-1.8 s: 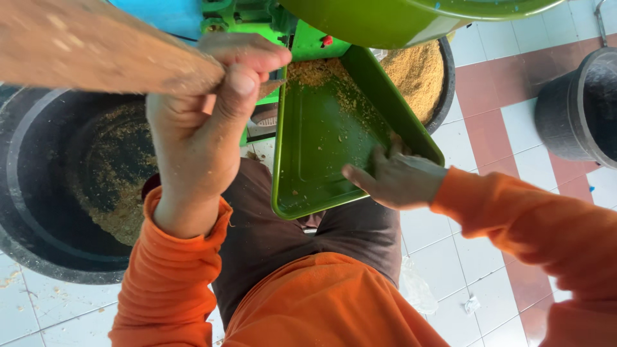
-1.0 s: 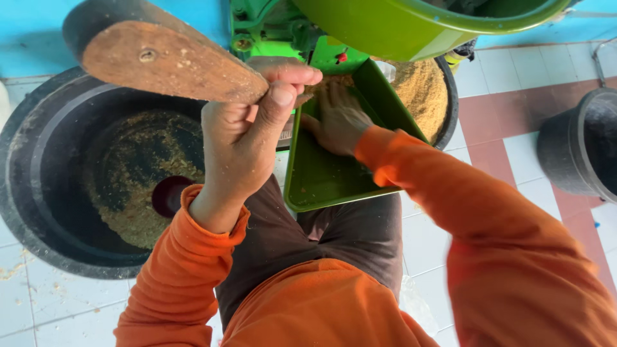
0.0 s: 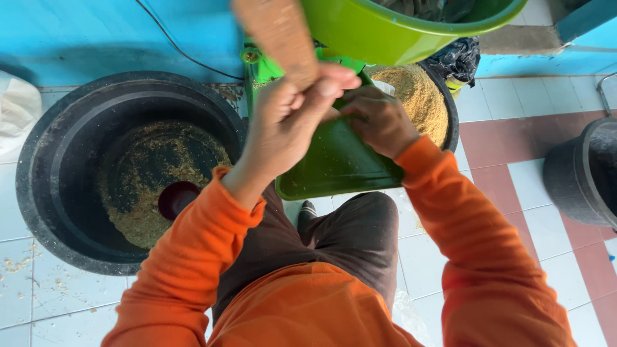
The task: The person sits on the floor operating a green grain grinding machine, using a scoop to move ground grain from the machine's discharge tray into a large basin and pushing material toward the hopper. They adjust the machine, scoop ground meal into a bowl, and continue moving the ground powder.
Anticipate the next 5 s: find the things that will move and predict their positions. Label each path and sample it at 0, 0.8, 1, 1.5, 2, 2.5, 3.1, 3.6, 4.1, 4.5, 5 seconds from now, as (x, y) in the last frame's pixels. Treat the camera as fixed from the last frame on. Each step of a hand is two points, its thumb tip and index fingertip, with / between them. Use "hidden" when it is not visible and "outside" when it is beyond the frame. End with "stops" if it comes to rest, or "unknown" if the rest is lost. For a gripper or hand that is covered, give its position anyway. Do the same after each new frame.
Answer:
wooden spatula: (292, 53) (354, 137) (368, 140) (382, 140) (388, 147) (381, 149) (389, 155) (414, 143) (404, 134) (373, 135) (369, 143)
left hand: (332, 87)/(348, 75) (351, 175)/(340, 151) (347, 178)/(334, 168) (329, 166)/(336, 164) (341, 173)/(331, 169) (343, 173)/(330, 169) (344, 174)/(329, 173) (341, 168)/(328, 171) (331, 149)/(326, 139) (328, 143)/(323, 135) (222, 235)/(212, 216)
right hand: (350, 115)/(349, 107) (370, 167)/(378, 163) (401, 171)/(408, 169) (419, 172)/(428, 170) (425, 186)/(435, 183) (416, 181)/(425, 178) (437, 196)/(447, 194) (482, 192)/(488, 193) (434, 173)/(444, 167) (395, 168)/(398, 159) (387, 165)/(388, 160)

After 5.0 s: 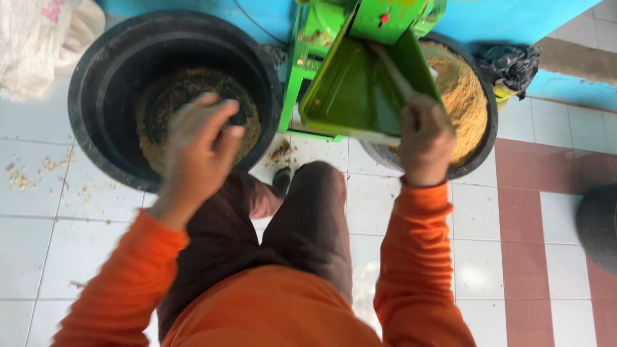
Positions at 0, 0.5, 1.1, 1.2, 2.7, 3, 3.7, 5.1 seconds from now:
wooden spatula: (397, 79) (439, 112) (432, 126) (560, 161) hidden hidden hidden hidden
dark bowl with maroon inside: (205, 143) (205, 143) (205, 143) (205, 143) (189, 148) (171, 146) (195, 153) (150, 128)
left hand: (237, 131)/(232, 108) (162, 155)/(147, 132) (138, 163)/(124, 139) (147, 159)/(133, 136) (98, 107)/(88, 109) (91, 104)/(88, 108) (97, 87)/(89, 88) (105, 88)/(93, 87)
right hand: (410, 107)/(412, 100) (483, 172)/(485, 173) (496, 196)/(493, 187) (616, 284)/outside (198, 138)/(192, 123) (173, 151)/(159, 129) (195, 152)/(180, 143) (139, 123)/(139, 119)

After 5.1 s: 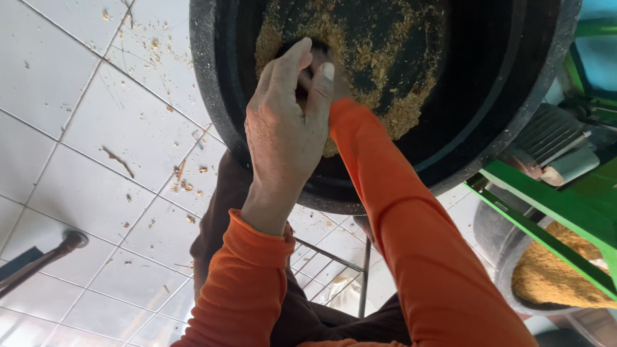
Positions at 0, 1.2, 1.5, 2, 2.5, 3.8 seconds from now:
dark bowl with maroon inside: (303, 64) (350, 135) (375, 152) (428, 307) hidden outside
left hand: (327, 67)/(303, 37) (339, 76)/(312, 48) (360, 97)/(342, 64) (418, 333)/(426, 187) unknown
right hand: (296, 54)/(295, 30) (366, 129)/(359, 97) (396, 150)/(393, 107) (489, 258)/(451, 198) outside outside

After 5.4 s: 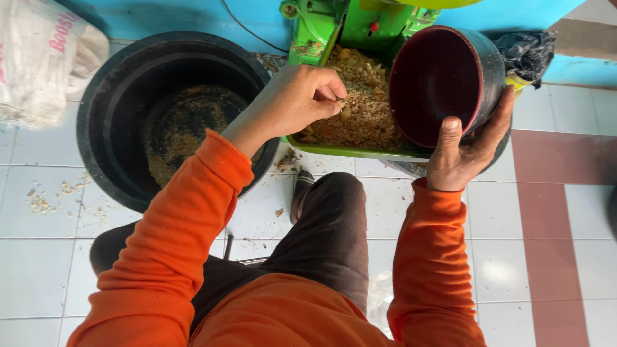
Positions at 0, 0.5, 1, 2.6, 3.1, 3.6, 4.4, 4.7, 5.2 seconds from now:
wooden spatula: outside outside outside outside outside outside outside outside (524, 35)
dark bowl with maroon inside: (446, 87) (445, 85) (441, 83) hidden hidden (359, 103) (183, 153) stops
left hand: (339, 106)/(338, 100) (357, 102)/(368, 92) (292, 185)/(287, 188) (352, 70)/(358, 67) (277, 89)/(273, 75) (35, 310)/outside (70, 277)/(65, 273) (137, 153)/(119, 137) (366, 99)/(362, 67)
right hand: (449, 120)/(510, 93) (467, 110)/(497, 97) (470, 104)/(514, 86) unknown

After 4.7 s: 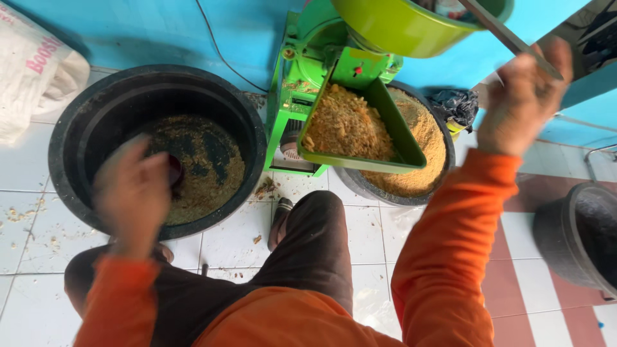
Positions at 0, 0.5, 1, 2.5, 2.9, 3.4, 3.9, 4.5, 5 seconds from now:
wooden spatula: (501, 32) (468, 86) (440, 131) (413, 113) (412, 117) (431, 119) (396, 112) (385, 106) (378, 110)
left hand: (158, 161)/(144, 146) (355, 127)/(350, 103) (340, 145)/(339, 142) (332, 93)/(332, 92) (333, 94)/(333, 92) (332, 97)/(333, 97) (334, 120)/(329, 104) (335, 122)/(326, 114) (333, 123)/(325, 117)
right hand: (526, 64)/(558, 48) (606, 142)/outside (460, 140)/(503, 133) (429, 124)/(452, 127) (418, 128)/(439, 131) (450, 132)/(471, 138) (403, 127)/(422, 130) (402, 128)/(419, 131) (395, 131)/(412, 137)

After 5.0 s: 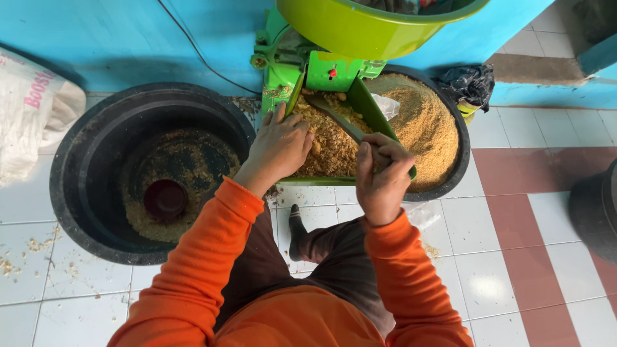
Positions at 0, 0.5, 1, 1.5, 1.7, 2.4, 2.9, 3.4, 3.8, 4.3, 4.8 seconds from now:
wooden spatula: (347, 125) (350, 126) (360, 128) (353, 125) (346, 127) (348, 127) (352, 126) (356, 127) (380, 133) (358, 125) (420, 141)
right hand: (370, 146)/(390, 152) (370, 147)/(389, 154) (375, 144)/(394, 148) (371, 146)/(390, 149) (371, 147)/(390, 152) (368, 148)/(384, 148) (375, 146)/(394, 140) (366, 145)/(384, 148) (396, 146)/(415, 150) (372, 144)/(387, 144) (458, 145)/(481, 151)

